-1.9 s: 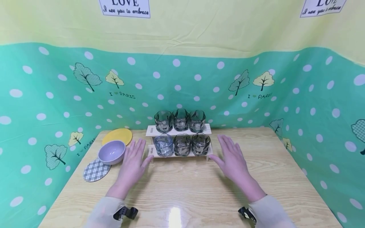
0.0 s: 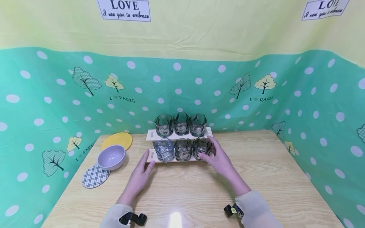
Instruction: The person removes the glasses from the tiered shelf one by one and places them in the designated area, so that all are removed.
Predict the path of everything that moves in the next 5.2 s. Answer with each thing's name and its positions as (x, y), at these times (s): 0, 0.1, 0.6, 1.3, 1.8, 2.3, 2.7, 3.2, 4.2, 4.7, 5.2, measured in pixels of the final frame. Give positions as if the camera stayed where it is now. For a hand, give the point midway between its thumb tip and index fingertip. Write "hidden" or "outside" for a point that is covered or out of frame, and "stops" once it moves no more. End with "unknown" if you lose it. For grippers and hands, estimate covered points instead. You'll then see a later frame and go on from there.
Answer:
smoky gray glass tumbler: (202, 149) (202, 149) (202, 149) (202, 151) (202, 151) (202, 151) (206, 151) (218, 146) (227, 137) (225, 138) (224, 140)
right hand: (202, 145) (202, 145) (202, 147) (202, 149) (200, 148) (201, 150) (205, 149) (216, 145) (226, 135) (225, 136) (223, 139)

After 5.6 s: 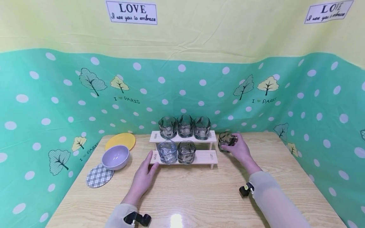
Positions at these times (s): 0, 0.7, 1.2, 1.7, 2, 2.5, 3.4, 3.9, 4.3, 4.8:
right hand: (227, 141) (227, 141) (233, 138) (227, 138) (216, 141) (198, 147) (187, 151) (185, 151) stops

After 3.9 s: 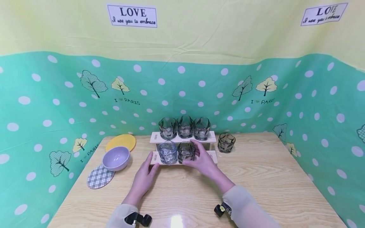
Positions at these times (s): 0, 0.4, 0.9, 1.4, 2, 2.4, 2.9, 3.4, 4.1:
smoky gray glass tumbler: (186, 153) (186, 153) (187, 153) (189, 154) (201, 156) (212, 156) (229, 154) (243, 150) (249, 147)
right hand: (185, 151) (184, 150) (184, 151) (185, 154) (198, 157) (210, 155) (227, 153) (241, 149) (249, 144)

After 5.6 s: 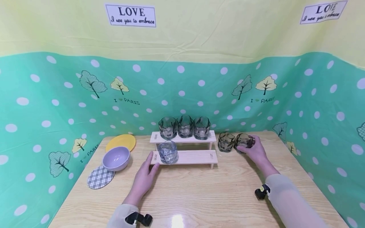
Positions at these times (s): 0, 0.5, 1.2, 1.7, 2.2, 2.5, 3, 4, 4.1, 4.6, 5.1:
right hand: (244, 141) (244, 141) (246, 135) (232, 138) (212, 142) (200, 143) (187, 143) (171, 150) (171, 151) (168, 151) (166, 151)

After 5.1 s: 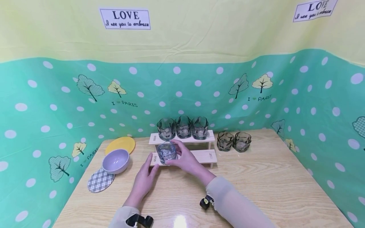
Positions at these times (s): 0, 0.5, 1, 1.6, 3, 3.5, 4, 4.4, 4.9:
pale blue glass tumbler: (167, 153) (167, 153) (167, 153) (168, 155) (183, 155) (202, 155) (226, 154) (243, 150) (258, 145)
right hand: (165, 152) (165, 152) (165, 153) (165, 155) (181, 155) (201, 155) (226, 154) (245, 149) (260, 144)

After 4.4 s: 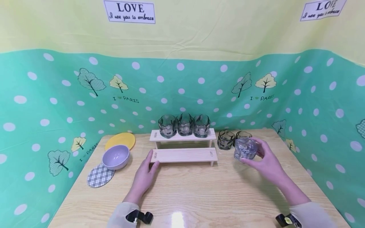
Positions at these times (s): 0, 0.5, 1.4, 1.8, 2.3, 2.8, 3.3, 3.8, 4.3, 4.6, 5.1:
pale blue glass tumbler: (245, 149) (260, 145) (264, 139) (263, 140) (260, 141) stops
right hand: (246, 149) (262, 144) (266, 138) (264, 139) (260, 140) (261, 139) (263, 138) (258, 130) (240, 124) (228, 122) (212, 123)

